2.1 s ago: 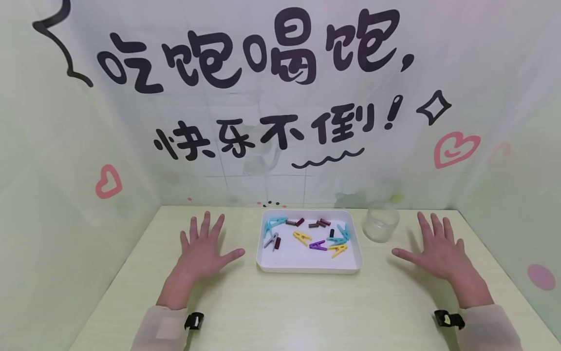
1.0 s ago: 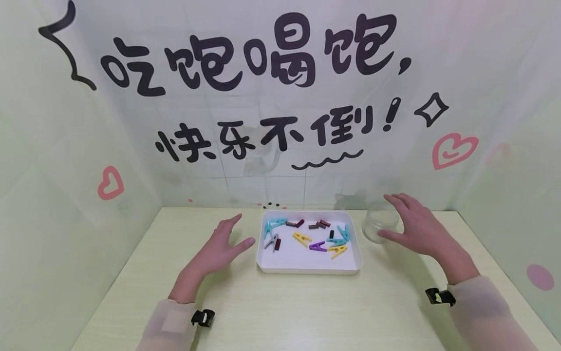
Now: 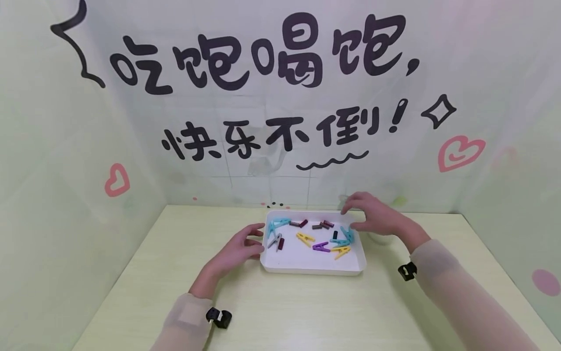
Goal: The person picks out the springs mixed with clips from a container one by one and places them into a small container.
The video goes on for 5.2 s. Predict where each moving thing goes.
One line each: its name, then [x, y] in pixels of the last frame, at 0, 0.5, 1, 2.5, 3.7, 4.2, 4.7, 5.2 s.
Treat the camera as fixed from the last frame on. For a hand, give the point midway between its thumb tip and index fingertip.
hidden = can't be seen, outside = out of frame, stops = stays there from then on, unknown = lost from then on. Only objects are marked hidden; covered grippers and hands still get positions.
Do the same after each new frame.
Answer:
small black spring: [335, 235] [335, 235] [335, 235] [366, 211] hidden hidden hidden hidden
right hand: [339, 221] [330, 229] [327, 235] [360, 214] [375, 212] [358, 210] [338, 216] [324, 224]

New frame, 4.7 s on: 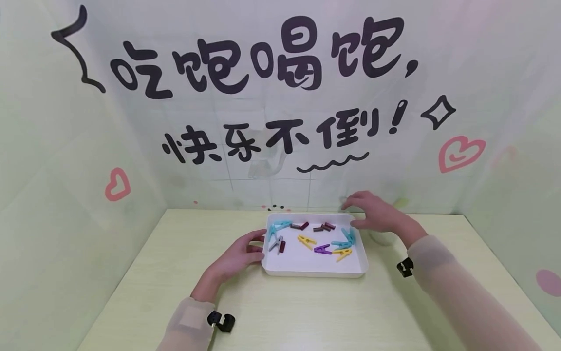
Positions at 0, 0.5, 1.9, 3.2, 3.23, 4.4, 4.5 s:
dark red spring: [330, 225] [330, 225] [332, 219] [380, 211] [382, 212] hidden hidden
right hand: [339, 218] [325, 226] [324, 222] [371, 213] [372, 213] [347, 213] [344, 213]

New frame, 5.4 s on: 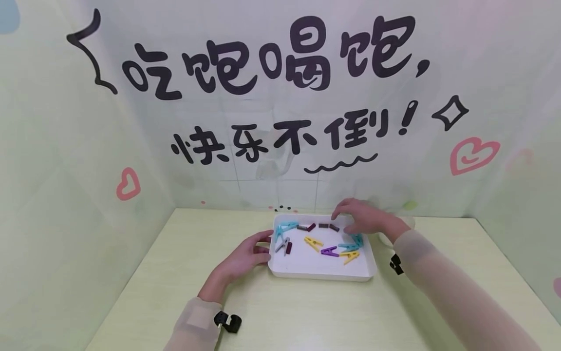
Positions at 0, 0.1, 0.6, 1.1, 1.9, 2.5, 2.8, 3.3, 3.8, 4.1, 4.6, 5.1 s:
gray-brown spring: [334, 227] [334, 227] [334, 227] [336, 228] [338, 229] [341, 219] [349, 218] [367, 215] [390, 214] [400, 218] hidden hidden
right hand: [331, 226] [330, 227] [326, 230] [327, 231] [329, 232] [334, 221] [340, 219] [359, 215] [382, 216] [391, 219] [385, 217] [381, 209]

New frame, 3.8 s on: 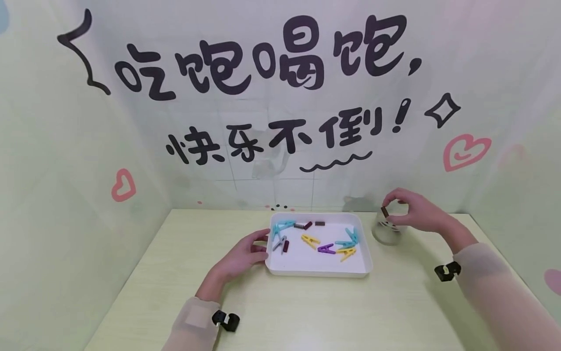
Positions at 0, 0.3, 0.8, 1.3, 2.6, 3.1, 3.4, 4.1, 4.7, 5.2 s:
gray-brown spring: [319, 223] [319, 223] [319, 223] [319, 223] [319, 223] [319, 223] [319, 223] [321, 223] [323, 221] [332, 216]
right hand: [377, 213] [386, 216] [380, 214] [376, 206] [326, 216] [317, 223] [313, 224] [310, 226] [315, 224] [325, 219]

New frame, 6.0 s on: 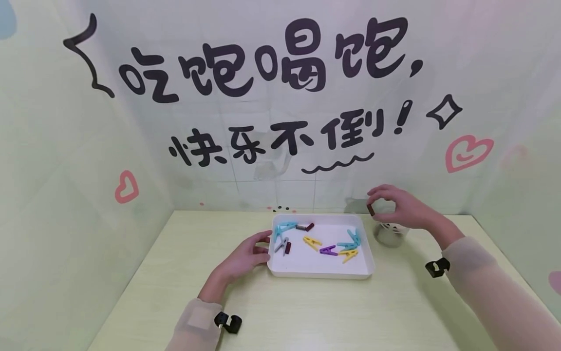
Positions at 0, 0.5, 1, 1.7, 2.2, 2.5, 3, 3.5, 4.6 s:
gray-brown spring: [371, 210] [390, 213] hidden hidden hidden hidden hidden hidden hidden
right hand: [362, 212] [381, 215] [386, 217] [372, 207] [350, 205] [335, 206] [316, 214] [303, 221] [304, 231]

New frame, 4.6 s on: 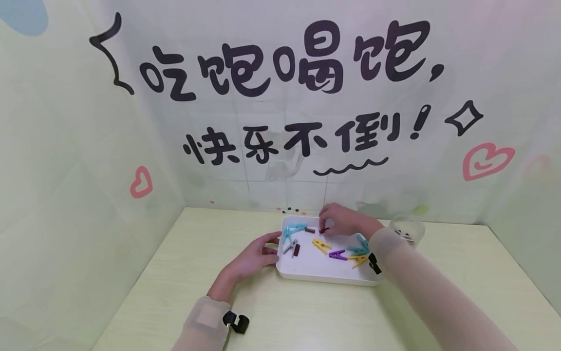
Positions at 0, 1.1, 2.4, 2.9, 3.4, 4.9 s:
dark red spring: [323, 230] [349, 219] hidden hidden hidden hidden
right hand: [314, 234] [340, 221] [400, 225] [381, 210] [357, 207] [303, 231]

